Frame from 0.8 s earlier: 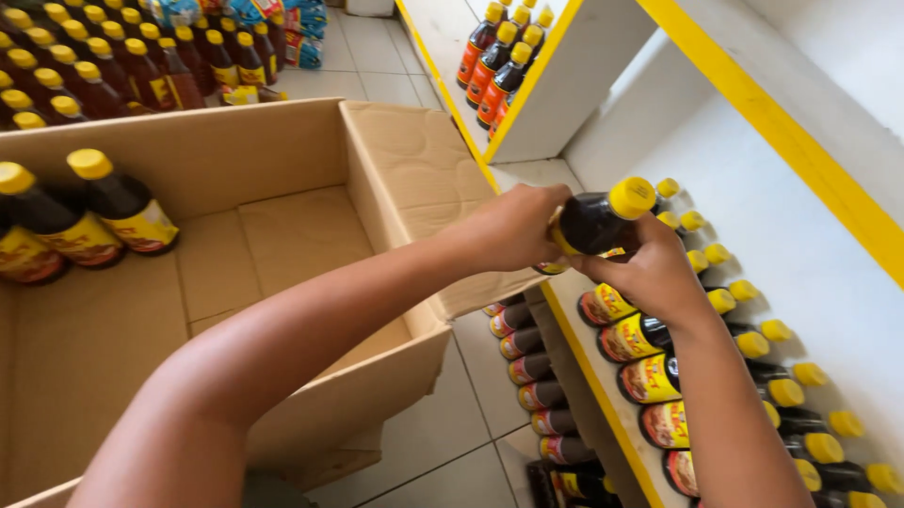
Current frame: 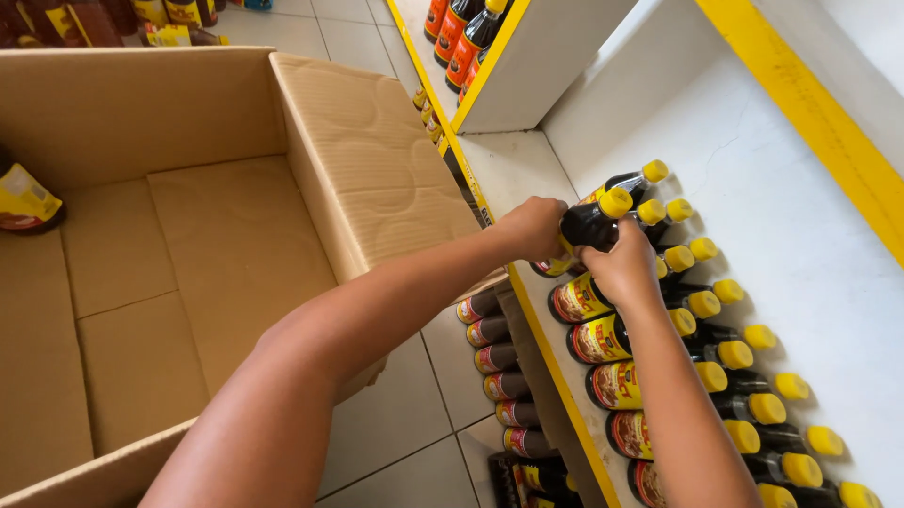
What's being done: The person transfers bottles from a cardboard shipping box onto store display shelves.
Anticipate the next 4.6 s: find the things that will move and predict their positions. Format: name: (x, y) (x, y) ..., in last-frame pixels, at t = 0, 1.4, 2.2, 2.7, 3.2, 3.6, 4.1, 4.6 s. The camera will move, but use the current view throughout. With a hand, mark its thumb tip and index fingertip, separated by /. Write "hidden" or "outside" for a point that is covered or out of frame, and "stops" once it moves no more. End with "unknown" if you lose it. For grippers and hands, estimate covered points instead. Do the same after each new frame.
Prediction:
dark sauce bottle with yellow cap and label: (582, 231) (586, 246) (563, 217) stops
dark sauce bottle with yellow cap and label: (20, 195) (20, 195) (20, 195) (20, 195) (60, 158) outside (222, 50) (564, 106)
left hand: (562, 263)/(558, 230) (566, 271)/(563, 229) (341, 158)/(326, 122) outside (58, 202)/(26, 171) outside (227, 94)/(180, 36) (554, 127)/(541, 93)
right hand: (576, 250)/(599, 224) (604, 234)/(650, 199) (374, 272)/(397, 179) (52, 207)/(87, 123) (61, 205)/(82, 147) outside/(28, 131) (215, 115)/(236, 19) (532, 141)/(555, 103)

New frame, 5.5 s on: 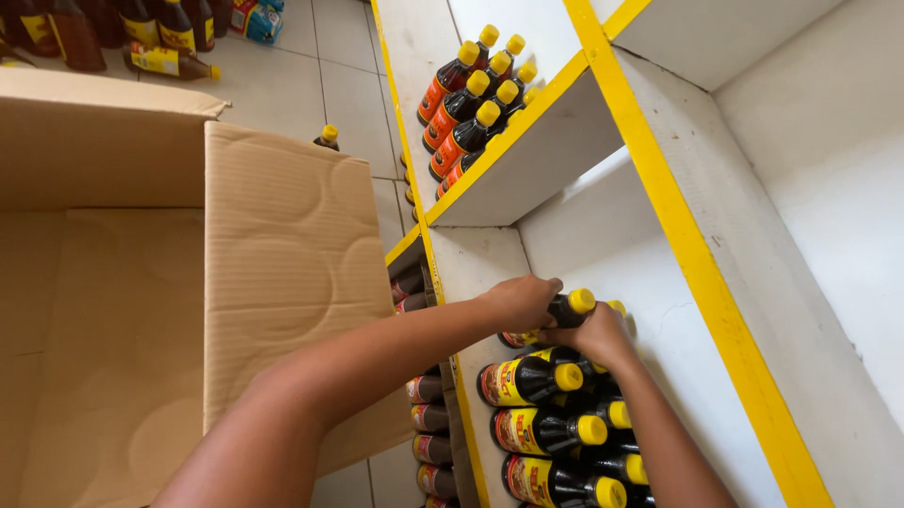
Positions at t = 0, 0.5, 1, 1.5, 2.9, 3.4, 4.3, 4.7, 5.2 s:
dark sauce bottle with yellow cap and label: hidden hidden hidden hidden outside outside (146, 240) (483, 292) (523, 317)
left hand: (553, 326)/(551, 295) (549, 326)/(548, 299) (527, 330)/(531, 312) (527, 336)/(532, 318) outside outside (109, 297)/(61, 229) (457, 331)/(449, 278) (507, 340)/(508, 301)
right hand: (543, 340)/(561, 326) (552, 335)/(564, 315) (564, 313)/(581, 290) (571, 314)/(584, 293) outside outside (135, 296)/(171, 224) (459, 325)/(490, 281) (507, 343)/(530, 325)

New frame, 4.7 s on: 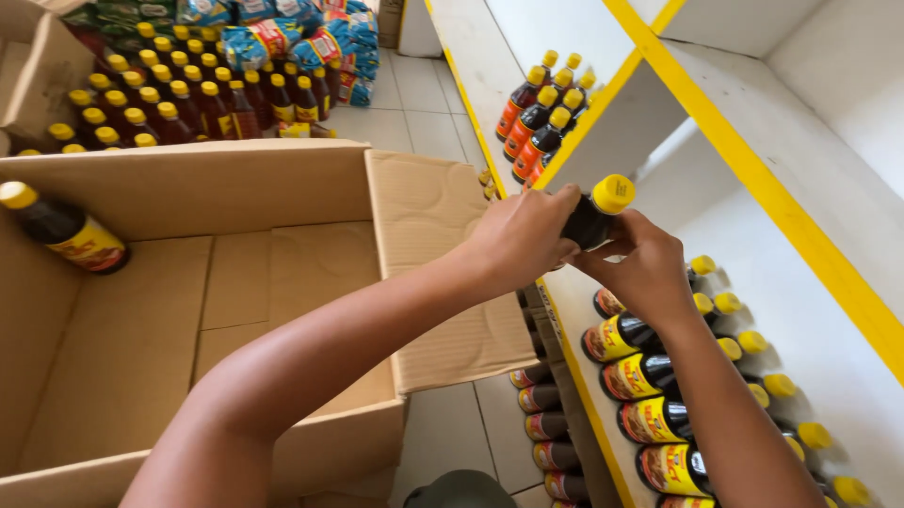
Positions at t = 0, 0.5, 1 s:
dark sauce bottle with yellow cap and label: (588, 223) (621, 273) (607, 292)
left hand: (572, 251)/(561, 212) (609, 292)/(605, 261) (597, 305)/(599, 277)
right hand: (571, 255)/(591, 223) (610, 296)/(628, 284) (603, 313)/(632, 308)

